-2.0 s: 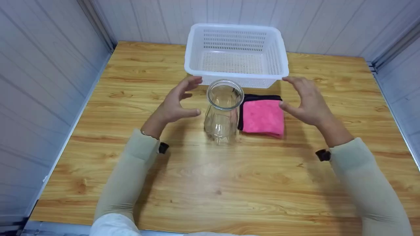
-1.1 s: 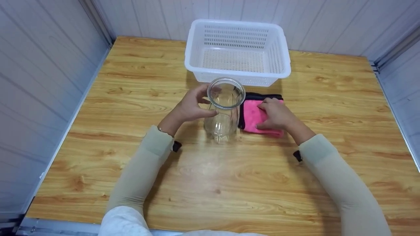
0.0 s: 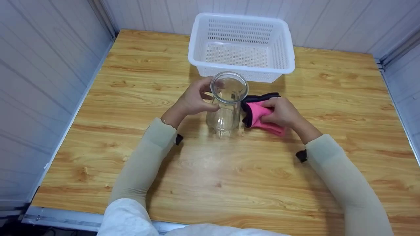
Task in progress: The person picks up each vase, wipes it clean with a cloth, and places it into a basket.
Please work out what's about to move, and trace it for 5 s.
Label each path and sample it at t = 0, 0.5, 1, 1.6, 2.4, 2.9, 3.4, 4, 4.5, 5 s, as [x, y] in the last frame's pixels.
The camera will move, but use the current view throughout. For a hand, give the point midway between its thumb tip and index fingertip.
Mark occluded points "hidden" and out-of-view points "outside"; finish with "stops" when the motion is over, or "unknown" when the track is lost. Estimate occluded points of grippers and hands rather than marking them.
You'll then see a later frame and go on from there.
pink and black cloth: [261, 113] [256, 98] [244, 99] [243, 99] [243, 115] [242, 110] [243, 101] [243, 114] [242, 112] [245, 104]
right hand: [258, 113] [258, 100] [244, 100] [240, 101] [239, 114] [238, 107] [238, 99] [236, 111] [237, 107] [239, 102]

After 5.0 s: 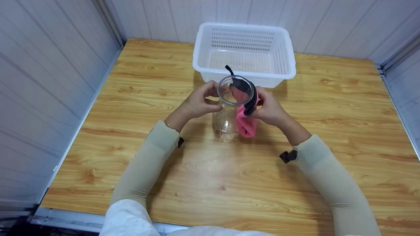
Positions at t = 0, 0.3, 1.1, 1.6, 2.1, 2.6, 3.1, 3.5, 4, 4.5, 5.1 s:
pink and black cloth: [247, 108] [246, 112] [246, 118] [247, 110] [248, 104] [249, 112] [249, 118] [247, 117] [246, 106] [245, 114] [245, 117]
right hand: [242, 106] [239, 109] [240, 113] [242, 108] [245, 101] [244, 112] [243, 119] [243, 114] [245, 104] [238, 112] [240, 116]

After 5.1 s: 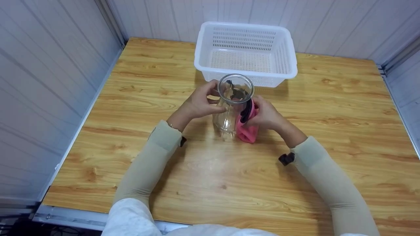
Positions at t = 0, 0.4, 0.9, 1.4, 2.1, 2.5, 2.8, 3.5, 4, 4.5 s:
pink and black cloth: [247, 117] [247, 110] [250, 102] [246, 116] [246, 116] [248, 106] [248, 104] [247, 119] [247, 112] [247, 103]
right hand: [241, 115] [242, 106] [247, 101] [239, 112] [241, 113] [245, 103] [245, 102] [243, 117] [243, 109] [244, 98]

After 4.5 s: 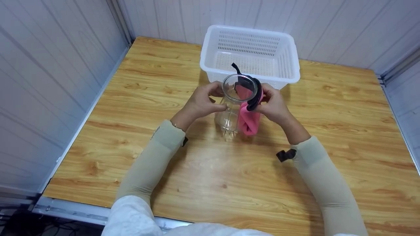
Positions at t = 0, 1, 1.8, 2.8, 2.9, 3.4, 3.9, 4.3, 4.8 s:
pink and black cloth: [250, 105] [249, 117] [251, 107] [249, 117] [249, 118] [252, 109] [254, 104] [252, 114] [251, 119]
right hand: [248, 99] [243, 114] [247, 102] [243, 113] [243, 113] [246, 106] [250, 99] [246, 111] [247, 115]

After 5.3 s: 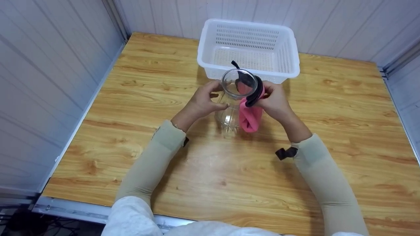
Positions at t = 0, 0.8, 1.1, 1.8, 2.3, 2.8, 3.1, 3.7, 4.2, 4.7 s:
pink and black cloth: [251, 102] [250, 111] [250, 116] [249, 113] [251, 101] [249, 109] [249, 113] [249, 108] [250, 102] [249, 114]
right hand: [248, 97] [245, 108] [244, 113] [245, 109] [247, 95] [242, 105] [243, 111] [245, 102] [244, 96] [243, 109]

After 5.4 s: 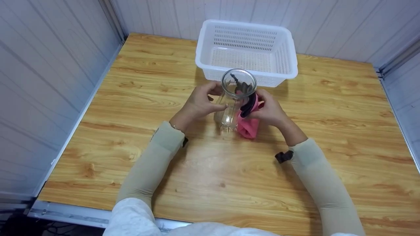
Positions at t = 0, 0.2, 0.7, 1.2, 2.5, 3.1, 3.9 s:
pink and black cloth: [248, 111] [248, 106] [249, 103] [248, 115] [248, 110] [248, 116] [250, 102]
right hand: [244, 105] [245, 100] [245, 99] [243, 111] [243, 107] [243, 114] [246, 96]

